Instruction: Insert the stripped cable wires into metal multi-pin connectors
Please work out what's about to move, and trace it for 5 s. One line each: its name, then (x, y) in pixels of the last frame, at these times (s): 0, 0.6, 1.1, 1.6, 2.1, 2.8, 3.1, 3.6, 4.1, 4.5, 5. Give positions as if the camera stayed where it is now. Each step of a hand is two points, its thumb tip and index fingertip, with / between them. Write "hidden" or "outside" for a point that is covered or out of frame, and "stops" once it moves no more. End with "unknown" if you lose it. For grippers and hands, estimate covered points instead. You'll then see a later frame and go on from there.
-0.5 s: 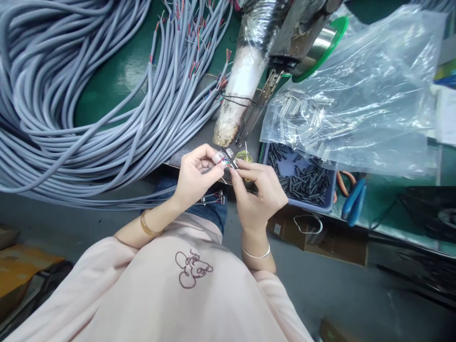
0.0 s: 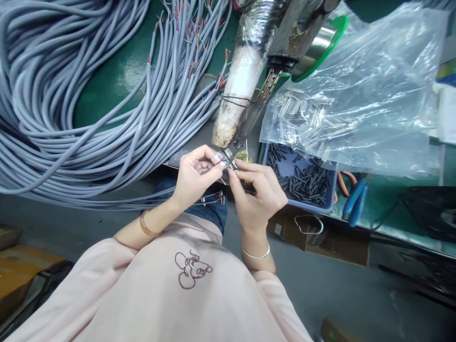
grey cable with stripped colored wires: (220, 164) (218, 168) (218, 187) (217, 193) (212, 178) (211, 183) (214, 176) (217, 164) stops
metal multi-pin connector: (230, 159) (229, 164) (234, 189) (231, 188) (226, 173) (223, 177) (226, 169) (230, 161) stops
left hand: (231, 166)/(216, 168) (226, 173)/(216, 171) (232, 198)/(219, 185) (223, 201)/(214, 199) (224, 183)/(209, 180) (208, 193)/(206, 190) (226, 182)/(211, 180) (230, 168)/(213, 168) (228, 169)/(214, 171) stops
right hand: (230, 170)/(230, 176) (231, 175)/(231, 183) (232, 192)/(235, 201) (252, 179)/(252, 184) (231, 186)/(230, 191) (231, 188)/(230, 196) (231, 183)/(232, 189) (235, 176)/(236, 183) (233, 177)/(232, 186) (233, 174)/(232, 181) (232, 172)/(231, 180)

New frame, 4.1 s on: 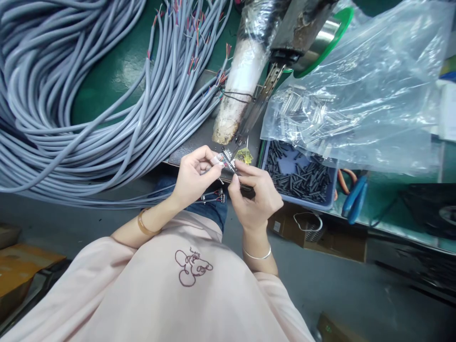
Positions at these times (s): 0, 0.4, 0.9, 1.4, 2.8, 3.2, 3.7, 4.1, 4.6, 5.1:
grey cable with stripped colored wires: (218, 163) (218, 163) (219, 163) (220, 160) (209, 182) (215, 184) (217, 184) (215, 189) (209, 177) (215, 172)
metal multi-pin connector: (229, 161) (228, 157) (228, 158) (230, 155) (222, 174) (229, 173) (231, 172) (231, 177) (219, 168) (226, 164)
small black sleeve tube: hidden hidden hidden hidden hidden (235, 184) (225, 188) (223, 197) hidden hidden
left hand: (229, 167)/(215, 169) (226, 167)/(217, 169) (225, 168)/(218, 169) (229, 166)/(219, 168) (221, 189)/(213, 185) (228, 191)/(219, 186) (222, 194)/(220, 188) (223, 202)/(223, 197) (220, 182)/(205, 182) (224, 175)/(212, 176)
right hand: (234, 175)/(232, 184) (233, 171)/(232, 179) (232, 170)/(231, 178) (233, 167)/(231, 174) unknown

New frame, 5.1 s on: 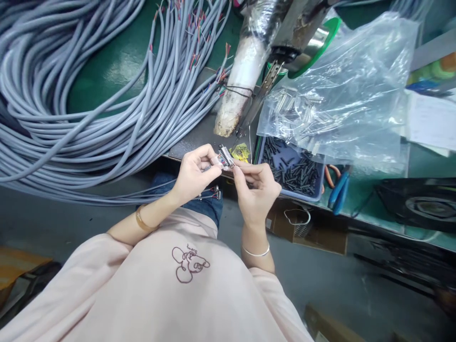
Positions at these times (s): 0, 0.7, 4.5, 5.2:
grey cable with stripped colored wires: (216, 163) (220, 151) hidden hidden
metal multi-pin connector: (227, 156) (231, 147) hidden hidden
grey cable with stripped colored wires: hidden hidden (236, 209) (194, 167)
handful of metal connectors: hidden hidden (323, 138) (298, 138)
left hand: (225, 167)/(213, 167) (229, 154)/(216, 155) (237, 231)/(236, 220) (204, 169)/(198, 166)
right hand: (234, 168)/(236, 173) (238, 159)/(240, 166) (317, 125)/(317, 121) (307, 148)/(311, 153)

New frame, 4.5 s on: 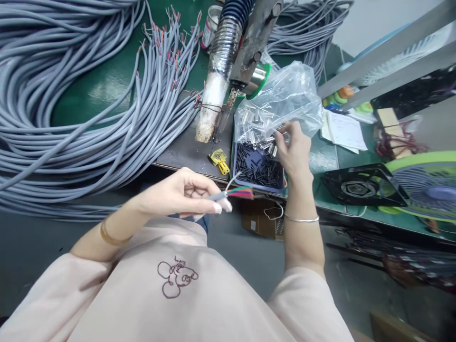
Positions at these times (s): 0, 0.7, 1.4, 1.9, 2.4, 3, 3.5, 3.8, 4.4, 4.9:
grey cable with stripped colored wires: (219, 196) (183, 169) (197, 166) (201, 169) (201, 167) (200, 163) (201, 159) stops
metal multi-pin connector: hidden hidden (255, 149) (246, 173) (237, 171) (217, 164) (216, 160) stops
handful of metal connectors: (276, 143) (258, 142) (251, 148) stops
left hand: (221, 212)/(221, 205) (191, 169)/(185, 168) (206, 168)/(196, 168) (212, 172)/(200, 171) (216, 172)/(202, 170) (214, 166)/(200, 168) (214, 161)/(199, 164) (213, 160)/(200, 163) (213, 160)/(201, 161) (213, 164)/(201, 164)
right hand: (273, 134)/(272, 131) (267, 150)/(271, 154) (257, 152)/(259, 155) (248, 172)/(253, 179) (248, 167)/(251, 174) (223, 171)/(222, 176) (218, 167)/(217, 171) (218, 165)/(217, 170) (217, 164)/(217, 168) (217, 169)/(217, 173)

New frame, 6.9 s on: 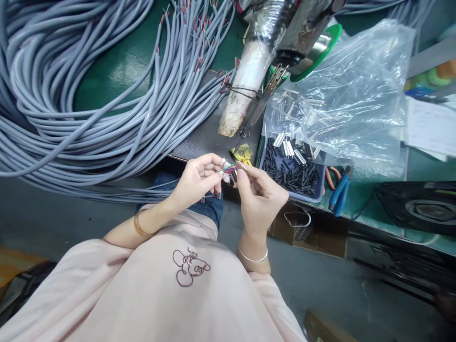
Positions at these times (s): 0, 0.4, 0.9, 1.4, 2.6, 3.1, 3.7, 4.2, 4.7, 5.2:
grey cable with stripped colored wires: (224, 170) (220, 165) (213, 172) (203, 178) (224, 155) (224, 153) (223, 160) (222, 155) (226, 154) (224, 160)
metal multi-pin connector: (234, 175) (232, 168) (227, 174) (219, 180) (236, 156) (238, 156) (234, 157) (234, 152) (237, 151) (236, 158)
left hand: (227, 178)/(224, 171) (228, 173)/(223, 164) (221, 177)/(208, 174) (208, 178)/(194, 179) (230, 161)/(221, 161) (234, 157)/(223, 157) (234, 167)/(221, 165) (233, 161)/(221, 159) (235, 159)/(223, 158) (233, 167)/(223, 163)
right hand: (237, 171)/(232, 166) (227, 181)/(219, 166) (278, 189)/(290, 184) (221, 194)/(222, 199) (239, 168)/(238, 173) (237, 166)/(238, 170) (242, 165)/(242, 171) (238, 163)/(239, 169) (238, 163)/(238, 167) (238, 166)/(238, 172)

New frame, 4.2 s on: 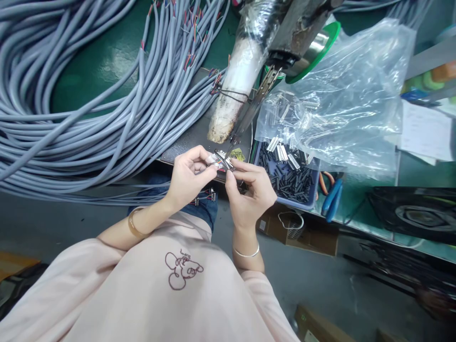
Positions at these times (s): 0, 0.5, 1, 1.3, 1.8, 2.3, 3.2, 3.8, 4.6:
grey cable with stripped colored wires: (211, 162) (215, 161) (213, 168) (210, 163) (212, 163) (210, 177) (206, 179) (207, 182) (205, 183)
metal multi-pin connector: (224, 160) (227, 159) (226, 166) (223, 162) (225, 162) (223, 170) (222, 177) (216, 179) (212, 177)
left hand: (222, 169)/(209, 167) (224, 167)/(211, 166) (223, 176)/(212, 171) (221, 170)/(207, 168) (219, 168)/(209, 167) (212, 181)/(210, 176) (212, 185)/(203, 180) (215, 188)/(207, 180) (208, 186)/(211, 182)
right hand: (228, 171)/(228, 177) (228, 171)/(228, 175) (228, 174)/(228, 181) (228, 172)/(228, 179) (226, 172)/(226, 179) (230, 176)/(230, 183) (229, 189)/(231, 192) (220, 188)/(219, 193) (217, 193)/(215, 197)

